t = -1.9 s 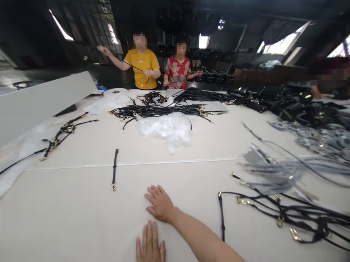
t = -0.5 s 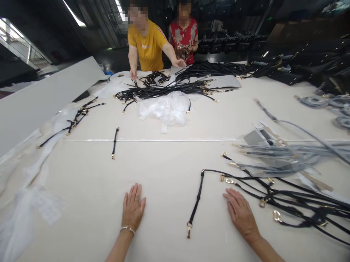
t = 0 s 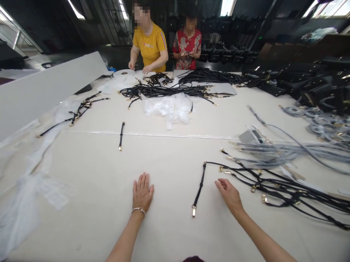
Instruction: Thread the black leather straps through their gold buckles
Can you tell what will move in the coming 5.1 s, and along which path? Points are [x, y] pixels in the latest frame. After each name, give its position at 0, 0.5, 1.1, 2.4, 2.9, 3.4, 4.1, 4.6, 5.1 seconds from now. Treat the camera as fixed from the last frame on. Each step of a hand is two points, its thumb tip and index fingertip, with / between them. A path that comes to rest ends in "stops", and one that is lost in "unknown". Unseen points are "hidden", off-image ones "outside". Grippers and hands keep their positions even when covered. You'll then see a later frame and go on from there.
black leather strap with gold buckle: [205, 164] [205, 164] [218, 182] [232, 199] [227, 201] [203, 171] stops
black leather strap with gold buckle: [290, 200] [290, 200] [290, 200] [290, 200] [290, 200] [289, 202] [240, 225] [236, 220] [230, 222]
left hand: [150, 186]/[148, 175] [151, 186]/[148, 175] [169, 181]/[171, 175] [225, 210]/[226, 203] [220, 205]/[221, 209] [203, 189]/[206, 183] [247, 216]/[245, 208] [244, 218]/[243, 206] [239, 218]/[238, 209]
right hand: [217, 182]/[217, 181] [202, 178]/[204, 181] [208, 191]/[210, 194] [234, 199]/[227, 201] [233, 202]/[224, 205] [279, 209]/[272, 201] [250, 198]/[244, 195] [251, 197]/[247, 192] [250, 196]/[245, 191]

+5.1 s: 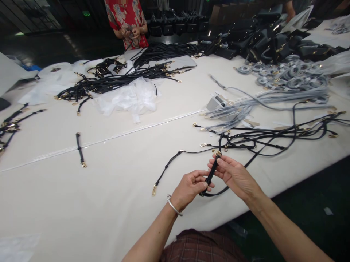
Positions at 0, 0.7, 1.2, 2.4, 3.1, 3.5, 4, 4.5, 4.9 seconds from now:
black leather strap with gold buckle: [206, 190] [218, 186] [231, 177] [214, 188] [208, 174] [200, 164] stops
black leather strap with gold buckle: hidden hidden hidden hidden [258, 149] [258, 149] [256, 150] [259, 161] [267, 158]
left hand: [212, 184]/[212, 175] [223, 192]/[226, 182] [240, 193]/[235, 177] [218, 196]/[212, 197] [205, 181]/[204, 176] [203, 174]/[199, 166] [249, 168]/[244, 164] [296, 159]/[298, 155] [307, 150]/[306, 149]
right hand: [217, 160]/[214, 156] [241, 134]/[240, 133] [300, 112]/[287, 105] [261, 141]/[257, 134] [249, 158]/[249, 156] [283, 151]/[278, 151] [282, 147]/[279, 146] [315, 154]/[296, 152] [327, 154]/[304, 150]

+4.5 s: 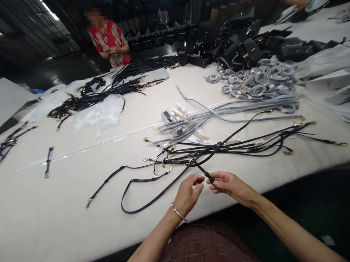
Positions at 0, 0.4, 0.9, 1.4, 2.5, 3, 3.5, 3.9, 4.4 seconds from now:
black leather strap with gold buckle: [210, 178] [210, 177] [200, 175] [186, 173] hidden [192, 170] [192, 170] [177, 167] [167, 165]
left hand: [201, 185]/[205, 181] [197, 179]/[199, 177] [184, 180]/[186, 183] [165, 174]/[164, 180] [101, 148]/[93, 143] [151, 153]/[151, 147] [143, 148]/[144, 148] [163, 160]/[164, 159] [147, 154]/[150, 157]
right hand: [214, 182]/[208, 177] [213, 185]/[206, 177] [193, 174]/[192, 170] [170, 167]/[175, 166] unknown

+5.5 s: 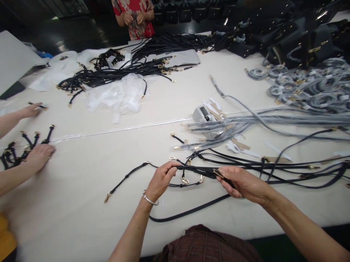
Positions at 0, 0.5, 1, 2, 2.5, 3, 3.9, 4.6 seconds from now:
black leather strap with gold buckle: [211, 172] [210, 172] [201, 187] [173, 161] [82, 172] [18, 174] [74, 157] [76, 162]
left hand: [176, 167]/[180, 165] [178, 169]/[179, 179] [168, 183]/[171, 187] [149, 180]/[153, 180] [74, 177]/[87, 172] [17, 180]/[23, 178] [65, 165]/[61, 159] [64, 172]/[58, 165]
right hand: [219, 169]/[218, 180] [219, 168]/[221, 179] [209, 187]/[215, 195] [177, 156]/[177, 167] [79, 167]/[94, 173] [6, 174]/[29, 174] [69, 156]/[75, 157] [70, 153]/[74, 157]

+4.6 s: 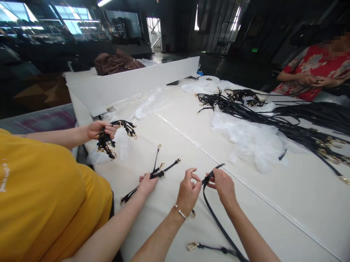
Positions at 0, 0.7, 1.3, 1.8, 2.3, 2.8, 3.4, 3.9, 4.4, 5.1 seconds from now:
black leather strap with gold buckle: [207, 180] [199, 188] [206, 200] [207, 208] [208, 212] [207, 216] [209, 217] [211, 215] [198, 210] [195, 205]
left hand: [199, 182]/[196, 170] [199, 187]/[196, 194] [208, 201]/[207, 206] [208, 211]/[208, 218] [207, 213]/[209, 221] [206, 219]/[208, 226] [209, 222]/[210, 230] [210, 219]/[209, 227] [196, 211]/[204, 213] [189, 207]/[197, 205]
right hand: [211, 170]/[209, 174] [195, 179]/[199, 187] [210, 199]/[204, 196] [215, 207]/[211, 211] [219, 214]/[212, 222] [218, 219]/[211, 226] [215, 213]/[208, 215] [215, 206]/[212, 209] [243, 195]/[237, 198] [226, 210]/[225, 209]

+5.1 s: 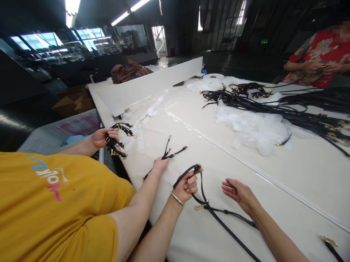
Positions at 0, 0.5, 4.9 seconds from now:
right hand: [226, 180]/[226, 181] [214, 170]/[213, 172] unknown

